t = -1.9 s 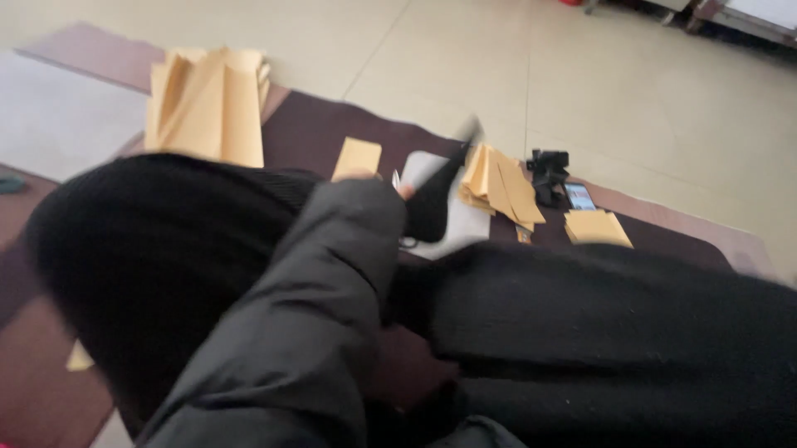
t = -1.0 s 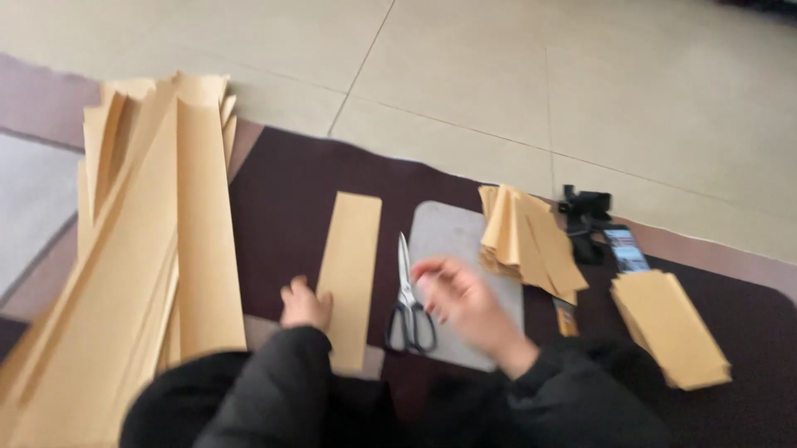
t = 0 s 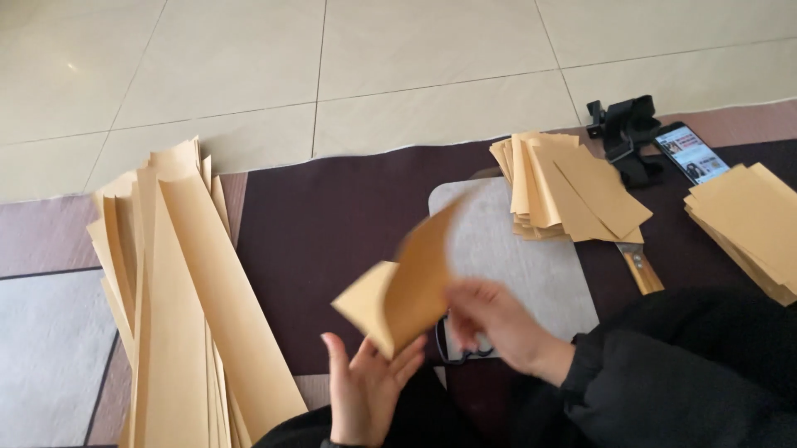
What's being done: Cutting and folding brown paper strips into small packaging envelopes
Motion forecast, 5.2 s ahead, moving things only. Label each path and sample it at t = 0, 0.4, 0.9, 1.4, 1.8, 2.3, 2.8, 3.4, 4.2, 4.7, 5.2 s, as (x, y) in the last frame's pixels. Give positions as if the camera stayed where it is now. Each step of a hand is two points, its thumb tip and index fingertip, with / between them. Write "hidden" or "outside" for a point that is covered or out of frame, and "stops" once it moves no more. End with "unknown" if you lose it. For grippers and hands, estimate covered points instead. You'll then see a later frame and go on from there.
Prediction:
short brown paper strip: (408, 280) (359, 317) (417, 362) (416, 376) (413, 339) (386, 328) (387, 330) (380, 342) (366, 353) (375, 356) (378, 360)
left hand: (320, 340)/(384, 318) (356, 326)/(357, 326) (427, 351)/(417, 349) (428, 350)/(417, 356) (393, 350)/(389, 346) (335, 335)/(352, 322) (342, 333)/(353, 333) (322, 334)/(330, 324) (301, 345)/(307, 344) (305, 346)/(309, 336) (310, 343)/(319, 336)
right hand: (452, 293)/(439, 309) (424, 349)/(425, 334) (433, 300)/(426, 290) (431, 300)/(431, 299) (463, 262)/(469, 269) (453, 272)/(456, 278) (452, 276)/(455, 282) (445, 285)/(447, 287) (435, 289)/(431, 292) (438, 283)/(431, 287) (441, 282)/(434, 290)

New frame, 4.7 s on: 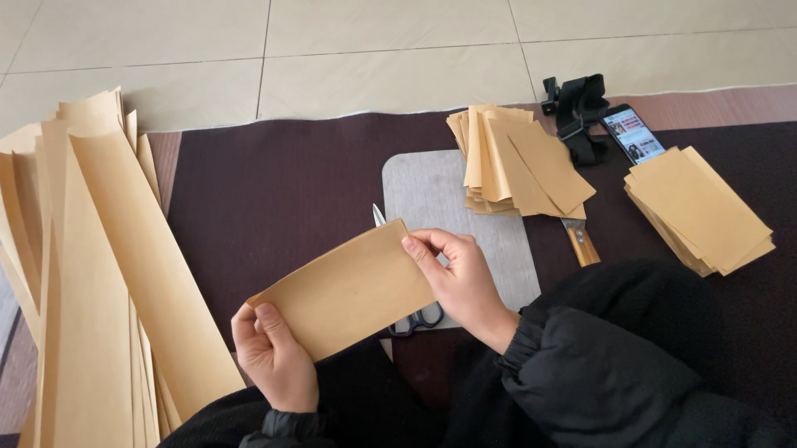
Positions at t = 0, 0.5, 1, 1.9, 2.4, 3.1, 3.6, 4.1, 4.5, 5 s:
short brown paper strip: (345, 289) (349, 293) (342, 298) (402, 342) (371, 258) (395, 327) (324, 286) (301, 264) stops
large dark-handled scissors: (411, 319) (411, 319) (411, 319) (411, 319) (411, 319) (397, 263) (397, 248) (378, 285) (376, 302) (387, 300)
left hand: (264, 309)/(269, 300) (270, 307)/(280, 300) (258, 301)/(271, 299) (364, 306)/(360, 312) (340, 302)/(324, 263) (373, 313)/(361, 316) (273, 270)/(285, 266) (240, 245)/(258, 231) (231, 244)/(250, 233) (237, 244)/(256, 230)
right hand: (405, 246)/(398, 250) (409, 244)/(401, 253) (404, 255)/(399, 258) (387, 274)/(393, 283) (412, 243)/(408, 257) (412, 285)/(430, 277) (409, 252)/(417, 259) (447, 283)/(414, 311) (441, 302)/(415, 332) (444, 301)/(423, 331)

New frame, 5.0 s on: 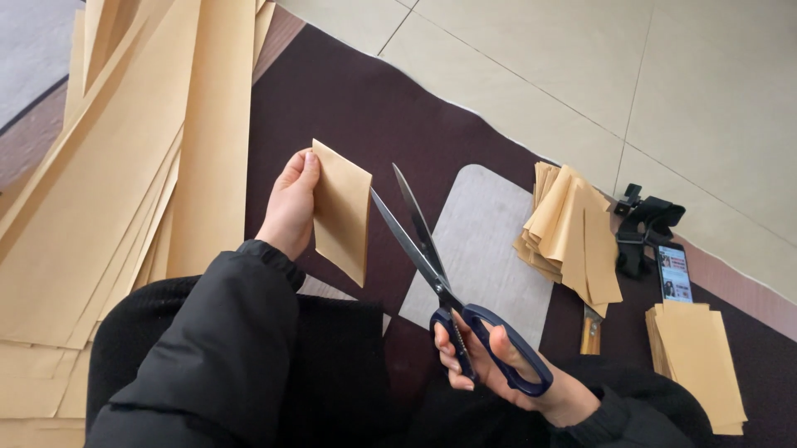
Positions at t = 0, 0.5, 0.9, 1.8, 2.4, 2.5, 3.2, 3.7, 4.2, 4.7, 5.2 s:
short brown paper strip: (341, 212) (384, 243) (380, 237) (375, 245) (419, 243) (485, 204) (547, 245) hidden hidden hidden hidden
large dark-handled scissors: (445, 294) (441, 281) (433, 282) (464, 254) stops
stack of cut brown paper pieces: (570, 235) (570, 235) (570, 235) (570, 235) (570, 235) (570, 235) (570, 235) (571, 246) (543, 239) (550, 191) (546, 221)
left hand: (308, 157)/(328, 157) (369, 191)/(383, 196) (365, 189)/(379, 193) (346, 184)/(356, 182) (361, 221)/(370, 220) (367, 228)/(375, 226) (460, 259)/(451, 253) (552, 224)/(501, 225) (526, 243)/(496, 226) (513, 223)/(489, 202) (526, 259)/(507, 218)
right hand: (499, 325)/(440, 340) (495, 313)/(432, 330) (476, 313)/(436, 338) (466, 290)/(473, 288) (468, 269)/(465, 260) (528, 245)/(528, 239) (532, 245)/(551, 264) (528, 246)/(545, 256) (511, 261)/(531, 257) (561, 221)/(606, 222) (516, 249)/(548, 209)

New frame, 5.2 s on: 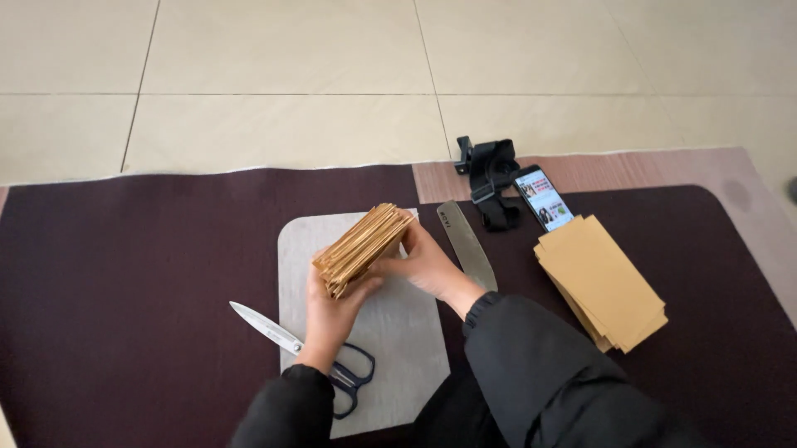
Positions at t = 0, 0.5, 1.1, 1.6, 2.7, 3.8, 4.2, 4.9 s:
stack of cut brown paper pieces: (365, 249) (358, 258) (343, 242) (360, 250) (356, 259) (332, 261) (301, 315) (292, 379)
left hand: (384, 281)/(342, 251) (383, 274)/(349, 259) (375, 281)/(341, 248) (402, 285)/(344, 246) (391, 272)/(337, 260) (351, 251)/(311, 249) (269, 288)/(280, 297) (257, 379)/(282, 363)
right hand: (368, 277)/(378, 214) (377, 284)/(408, 194) (337, 286)/(333, 231) (427, 201)/(390, 213) (402, 214)/(374, 216) (402, 215)/(353, 233) (337, 309)/(341, 301) (335, 401)/(313, 385)

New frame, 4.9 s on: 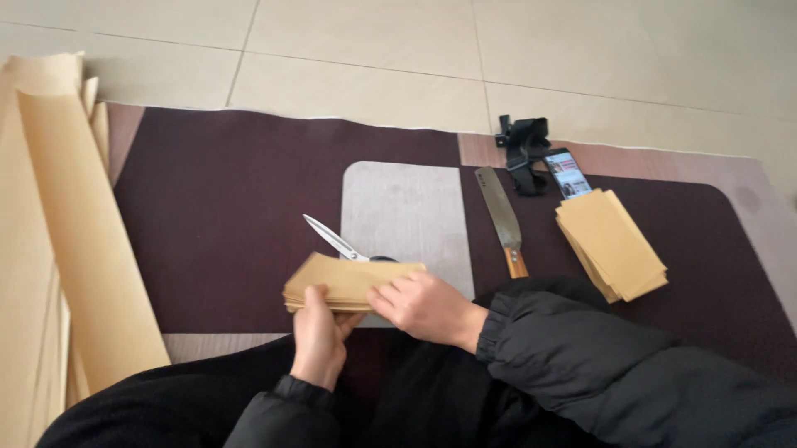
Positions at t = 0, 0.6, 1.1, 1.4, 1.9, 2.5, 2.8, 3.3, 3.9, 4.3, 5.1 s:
stack of cut brown paper pieces: (351, 285) (361, 275) (628, 177) (638, 220) (632, 226) (620, 231) (601, 229) stops
long brown paper strip: (90, 249) (90, 249) (90, 249) (90, 249) (90, 249) (90, 249) (90, 249) (90, 249) outside (170, 214) (296, 319)
left hand: (319, 289)/(336, 286) (329, 295)/(323, 267) (347, 306)/(356, 295) (359, 315)/(369, 311) (363, 319)/(369, 314) (369, 316)/(373, 313) (327, 308)/(331, 297) (92, 393)/(97, 392) (42, 244)/(38, 254) (261, 266)/(279, 256) (259, 327)/(301, 337)
right hand: (385, 301)/(370, 285) (444, 275)/(427, 274) (662, 228)/(660, 213) (671, 253)/(671, 247) (664, 257)/(662, 257) (660, 263)/(665, 270) (667, 234)/(686, 229) (469, 222)/(463, 214) (419, 258)/(412, 259) (388, 258)/(390, 203) (356, 274)/(347, 278)

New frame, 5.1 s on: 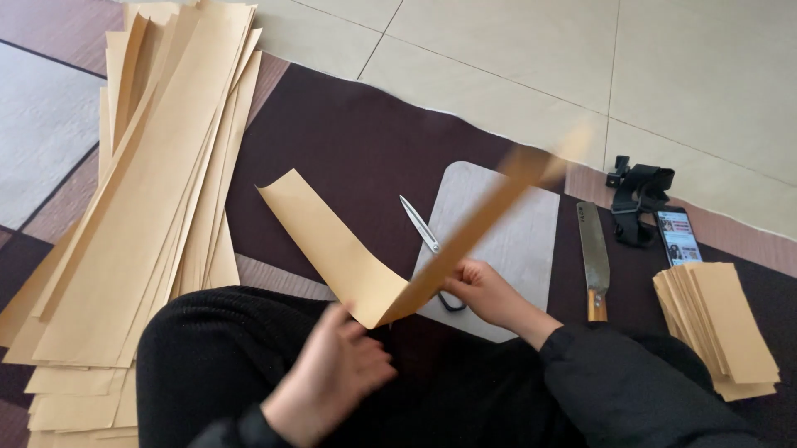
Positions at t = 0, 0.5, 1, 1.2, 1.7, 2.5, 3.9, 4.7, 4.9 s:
long brown paper strip: (389, 305) (354, 265) (386, 233) (436, 257) (449, 289) (457, 291) (465, 256) stops
left hand: (348, 299)/(374, 323) (293, 228)/(308, 256) (366, 219)/(366, 230) (418, 251)/(412, 270) (432, 241)/(426, 220) (428, 234)/(438, 221) (426, 212)/(437, 202) stops
right hand: (443, 283)/(432, 283) (403, 295)/(403, 295) (416, 242)/(437, 230) (466, 202)/(469, 190) (461, 232)/(472, 228) (475, 218)/(489, 228) (497, 203)/(492, 209) (504, 204)/(496, 212) (504, 202)/(498, 204)

